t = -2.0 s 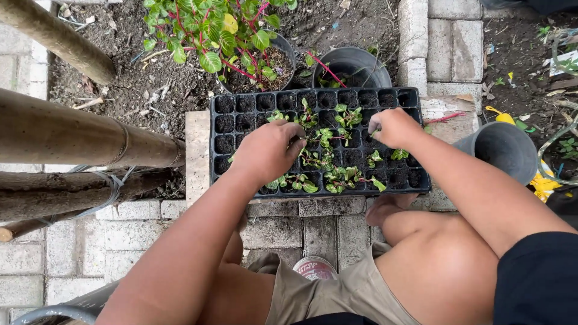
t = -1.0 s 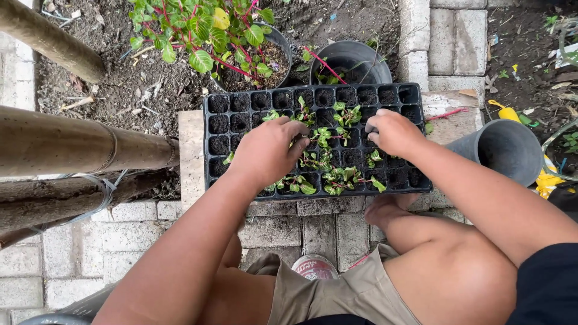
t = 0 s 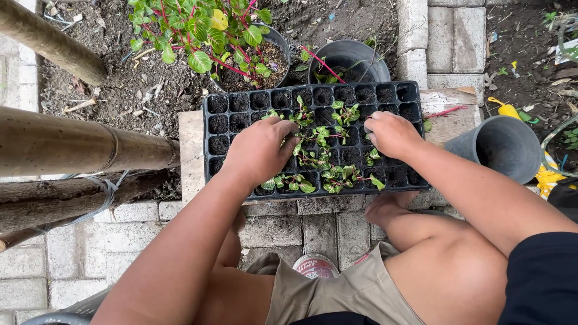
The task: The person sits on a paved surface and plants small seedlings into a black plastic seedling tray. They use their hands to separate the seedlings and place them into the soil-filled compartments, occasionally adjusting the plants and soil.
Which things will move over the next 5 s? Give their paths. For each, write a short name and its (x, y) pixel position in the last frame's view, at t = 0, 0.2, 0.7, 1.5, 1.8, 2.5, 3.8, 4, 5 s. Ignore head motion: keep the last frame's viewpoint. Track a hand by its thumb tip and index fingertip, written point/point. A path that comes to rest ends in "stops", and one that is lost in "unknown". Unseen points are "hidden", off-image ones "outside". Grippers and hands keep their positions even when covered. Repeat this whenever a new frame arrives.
left hand: (294, 139)/(295, 134) (292, 139)/(293, 134) (290, 140)/(291, 134) (279, 143)/(275, 138) (267, 142)/(268, 141) (268, 147)/(269, 143) stops
right hand: (372, 136)/(372, 131) (371, 136)/(372, 135) (367, 140)/(369, 139) (358, 118)/(351, 116) (319, 155)/(315, 151) (312, 160)/(313, 154) (347, 170)/(347, 167) (349, 167)/(347, 164) (367, 151)/(367, 148)

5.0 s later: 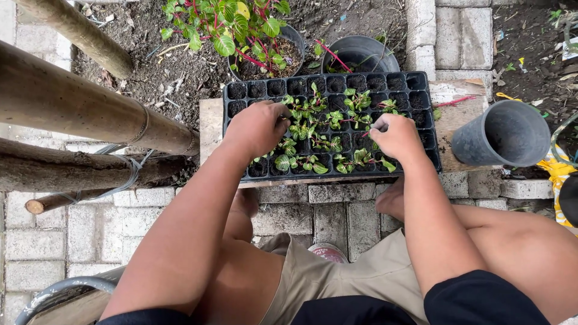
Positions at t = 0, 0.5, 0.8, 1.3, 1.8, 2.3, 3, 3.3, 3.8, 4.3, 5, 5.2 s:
left hand: (284, 123)/(285, 121) (284, 123)/(284, 122) (283, 123)/(285, 121) (282, 123)/(283, 121) (280, 121)/(282, 119) (271, 117)/(270, 119) (261, 120)/(262, 119) (260, 119)/(259, 119) (264, 123)/(266, 121) (251, 123)/(252, 120) (232, 111)/(233, 111) (233, 111)/(234, 111)
right hand: (375, 132)/(374, 130) (366, 143)/(368, 143) (362, 144)/(364, 143) (364, 143)/(366, 142) (388, 124)/(388, 122) (316, 141)/(314, 138) (261, 148)/(264, 143) (277, 128)/(274, 128) (303, 140)/(301, 134) (265, 136)/(265, 129) (259, 124)/(259, 120) (259, 125)/(265, 129)

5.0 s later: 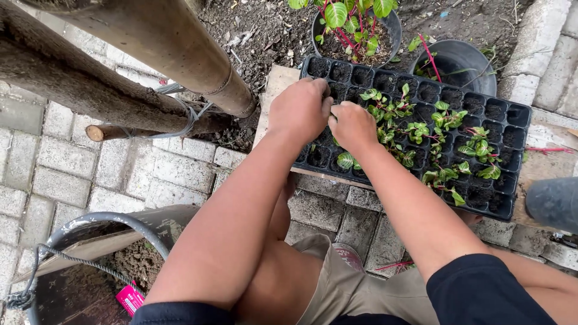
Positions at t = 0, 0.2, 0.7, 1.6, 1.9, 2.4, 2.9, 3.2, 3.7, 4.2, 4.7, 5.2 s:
branched red-stemmed cutting: hidden hidden (320, 152) (320, 152) (321, 157) (363, 144) (422, 127) (514, 122) (535, 113) (523, 111) (512, 113) (502, 120)
left hand: (325, 100)/(322, 99) (326, 100)/(323, 99) (327, 103)/(324, 102) (300, 152)/(308, 141) (306, 156)/(311, 146) (307, 156)/(310, 152) (312, 152)/(315, 141) (295, 185)/(315, 157) (323, 165)/(317, 168) (318, 130)/(318, 128) (312, 124)/(317, 125) (319, 119)/(332, 110)
right hand: (334, 117)/(334, 112) (333, 118)/(336, 124) (328, 148)/(330, 142) (338, 166)/(337, 143) (346, 162)/(343, 148) (323, 161)/(324, 150) (436, 127)/(433, 120) (540, 130)/(554, 122) (554, 119)/(565, 113) (545, 118)/(556, 112) (538, 124)/(544, 117) (525, 128)/(533, 124)

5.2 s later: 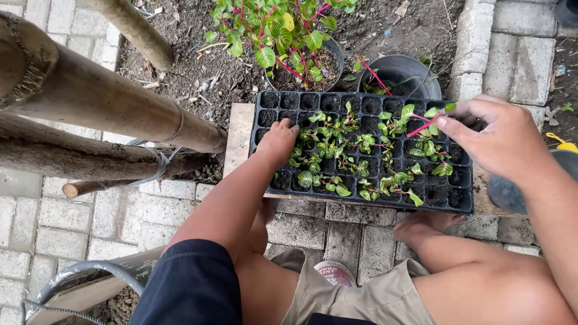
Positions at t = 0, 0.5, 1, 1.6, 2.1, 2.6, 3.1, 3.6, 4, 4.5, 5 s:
branched red-stemmed cutting: (424, 122) (422, 128) (417, 135) (413, 136) (413, 136) (413, 138) (409, 138) (410, 138) (417, 139) (467, 159) (457, 168)
left hand: (281, 141)/(294, 131) (279, 149)/(286, 142) (279, 152)/(286, 145) (296, 146)/(300, 126) (278, 148)/(284, 138) (278, 152)/(287, 143) (273, 144)/(284, 134) (283, 155)/(287, 135) (277, 154)/(281, 144) (279, 147)/(278, 143) (281, 145)/(272, 144)
right hand: (445, 126)/(454, 121) (445, 132)/(454, 124) (436, 140)/(444, 131) (433, 137)/(439, 131) (433, 139)/(440, 133) (431, 140)/(438, 134) (428, 141)/(433, 135) (428, 140)/(434, 134) (436, 141)/(442, 136) (487, 166)/(494, 160) (468, 175)/(477, 171)

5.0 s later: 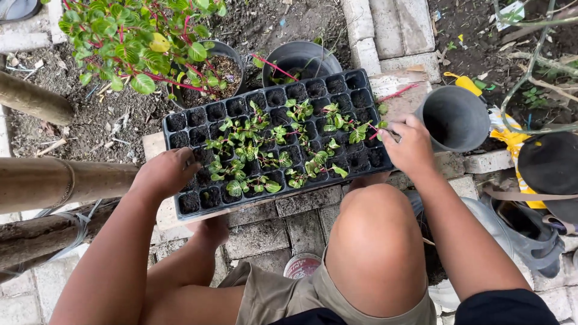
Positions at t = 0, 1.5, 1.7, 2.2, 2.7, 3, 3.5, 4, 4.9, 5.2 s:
short red-stemmed cutting with pale leaf: hidden hidden hidden hidden hidden hidden hidden hidden (305, 169) (288, 149)
left hand: (194, 166)/(187, 168) (188, 173)/(184, 171) (189, 173)/(184, 171) (190, 174)/(186, 172) (192, 175)/(188, 173) (189, 173)/(186, 171) (222, 132)/(201, 152) (77, 124)/(156, 81) (198, 140)/(205, 133) (221, 150)/(229, 145)
right hand: (380, 134)/(386, 127) (387, 144)/(395, 135) (387, 155)/(384, 151) (380, 161)/(375, 159) (380, 142)/(382, 134) (386, 139)/(389, 132) (364, 93)/(377, 95) (234, 124)/(234, 88) (318, 167)/(321, 164) (315, 142)/(317, 140)

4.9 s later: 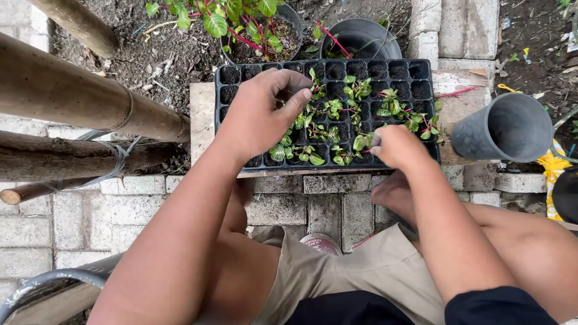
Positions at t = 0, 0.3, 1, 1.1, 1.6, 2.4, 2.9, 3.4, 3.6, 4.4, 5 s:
short red-stemmed cutting with pale leaf: (372, 150) (381, 123) (355, 104) (355, 101) (397, 83) (391, 110) (327, 104) hidden hidden hidden hidden
left hand: (303, 93)/(307, 89) (318, 110)/(322, 107) (341, 117)/(339, 118) (342, 119)/(338, 119) (333, 110)/(330, 109) (302, 104)/(303, 103) (240, 96)/(239, 92) (234, 97)/(231, 98) (238, 94)/(234, 95) (262, 104)/(262, 102) (283, 119)/(282, 116)
right hand: (374, 153)/(376, 150) (393, 124)/(392, 123) (358, 115)/(359, 98) (357, 110)/(360, 90) (406, 92)/(405, 86) (400, 115)/(399, 111) (336, 109)/(338, 104) (251, 132)/(250, 122) (243, 134)/(242, 122) (320, 109)/(315, 102) (466, 132)/(453, 119)

